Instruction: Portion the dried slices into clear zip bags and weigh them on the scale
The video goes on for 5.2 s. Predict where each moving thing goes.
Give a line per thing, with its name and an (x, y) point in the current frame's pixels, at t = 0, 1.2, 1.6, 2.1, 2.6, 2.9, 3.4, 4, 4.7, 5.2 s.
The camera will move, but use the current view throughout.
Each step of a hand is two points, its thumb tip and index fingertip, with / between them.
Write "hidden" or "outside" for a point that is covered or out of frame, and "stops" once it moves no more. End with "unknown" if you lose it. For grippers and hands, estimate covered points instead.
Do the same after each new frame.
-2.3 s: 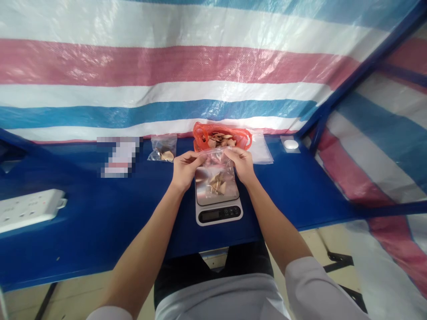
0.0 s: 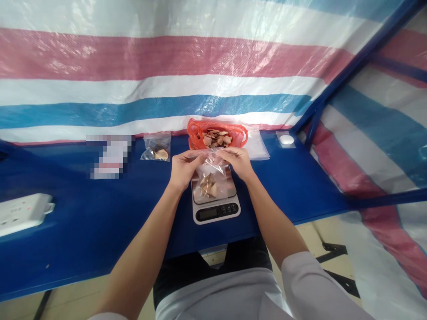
clear zip bag filled with dried slices: (210, 175) (212, 178) (213, 178) (213, 177) (211, 175) (208, 177) (193, 163) (166, 145) (172, 146) (175, 145)
left hand: (208, 155)/(205, 153) (208, 156)/(206, 155) (210, 155)/(207, 156) (209, 155)/(207, 156) (205, 154)/(202, 156) (205, 153)/(203, 157) (181, 142)/(181, 146) (152, 144)/(154, 142) (160, 152)/(163, 146) (158, 153)/(161, 146)
right hand: (217, 152)/(216, 156) (217, 153)/(217, 158) (216, 153)/(216, 156) (215, 153)/(214, 155) (217, 151)/(215, 153) (216, 153)/(214, 157) (197, 143)/(198, 143) (164, 126)/(164, 132) (166, 161)/(164, 152) (174, 155)/(168, 149)

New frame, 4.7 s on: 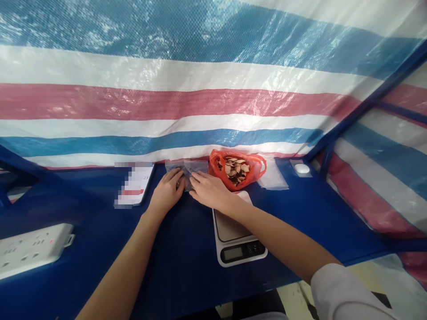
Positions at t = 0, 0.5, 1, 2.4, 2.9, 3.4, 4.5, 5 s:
left hand: (184, 179)/(186, 172) (183, 180)/(184, 172) (183, 180)/(183, 171) (206, 192)/(204, 176) stops
right hand: (191, 189)/(188, 179) (196, 182)/(191, 175) (195, 185)/(190, 177) (264, 187)/(262, 176) (264, 187)/(260, 179) (264, 187)/(260, 178) (269, 182)/(263, 180) (269, 181)/(264, 180)

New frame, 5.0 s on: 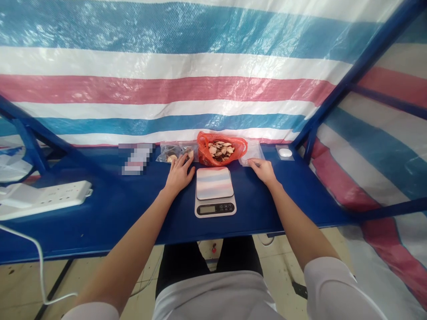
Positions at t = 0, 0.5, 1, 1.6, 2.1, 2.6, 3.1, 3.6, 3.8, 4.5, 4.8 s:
clear zip bag: (252, 153) (252, 153) (253, 154) (255, 155) (245, 154) (224, 159) (211, 155) (202, 157) (204, 159) (201, 162) (199, 162)
left hand: (193, 167)/(193, 156) (193, 167)/(194, 157) (193, 167)/(193, 157) (194, 157)/(196, 151) (224, 150)/(223, 149) (216, 154)/(219, 150) (204, 146)/(204, 143) (199, 147)/(204, 150) (201, 153)/(204, 158) (198, 154)/(199, 158) (190, 146)/(193, 146)
right hand: (249, 161)/(245, 162) (244, 170)/(242, 162) (249, 162)/(244, 161) (260, 144)/(256, 146) (244, 138)/(240, 141) (234, 141)/(232, 146) (237, 145)/(228, 149) (206, 147)/(202, 149) (206, 148)/(205, 146) (204, 157)/(200, 153) (207, 154)/(204, 154)

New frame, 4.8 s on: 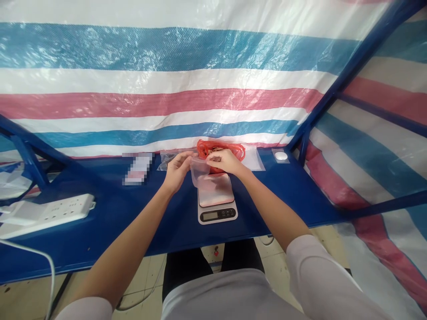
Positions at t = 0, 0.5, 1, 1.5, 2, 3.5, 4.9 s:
clear zip bag: (202, 172) (204, 169) (204, 171) (205, 170) (204, 169) (206, 173) (202, 164)
left hand: (192, 157)/(194, 155) (202, 166)/(199, 163) (201, 164)/(200, 159) (203, 156)/(201, 166) (197, 160)/(194, 162) (208, 173)/(205, 153) (211, 165)/(203, 151)
right hand: (208, 162)/(205, 162) (213, 158)/(211, 157) (209, 162)/(210, 166) (204, 161)/(209, 168) (204, 159)/(208, 162) (203, 163)/(206, 167) (222, 156)/(218, 155)

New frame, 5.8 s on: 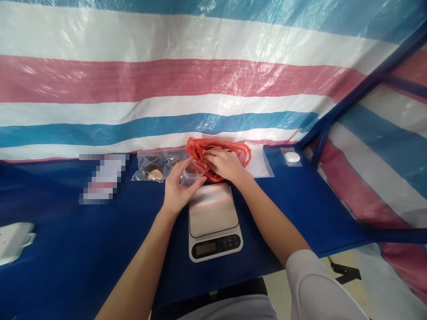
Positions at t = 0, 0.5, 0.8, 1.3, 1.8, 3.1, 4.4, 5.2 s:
pinch of dried slices: hidden hidden hidden (210, 159) (212, 158) (218, 151) (201, 172) (195, 183)
left hand: (205, 176)/(195, 158) (202, 175)/(193, 157) (202, 175)/(192, 157) (201, 176)/(191, 158) (201, 177)/(192, 159) (206, 180)/(196, 159) (210, 184)/(200, 161) (208, 188)/(197, 162)
right hand: (208, 162)/(202, 161) (210, 162)/(203, 161) (210, 163)/(206, 160) (210, 161)/(205, 157) (211, 162)/(207, 155) (213, 157)/(212, 147) (196, 179)/(190, 169) (206, 173)/(206, 178)

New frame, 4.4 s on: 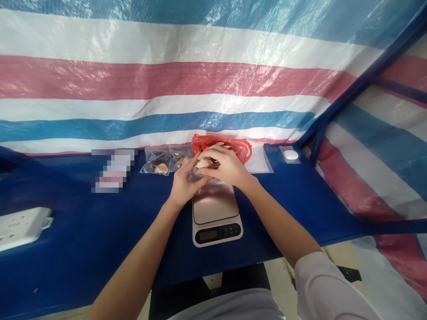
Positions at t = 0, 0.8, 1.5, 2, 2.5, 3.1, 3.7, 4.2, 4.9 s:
pinch of dried slices: (204, 164) (198, 174) hidden hidden hidden hidden hidden hidden hidden
right hand: (200, 170)/(194, 161) (208, 166)/(208, 171) (214, 156)/(212, 159) (219, 162)/(213, 159) (218, 161)/(213, 161) (220, 159)/(214, 157) (215, 155)/(210, 154) unknown

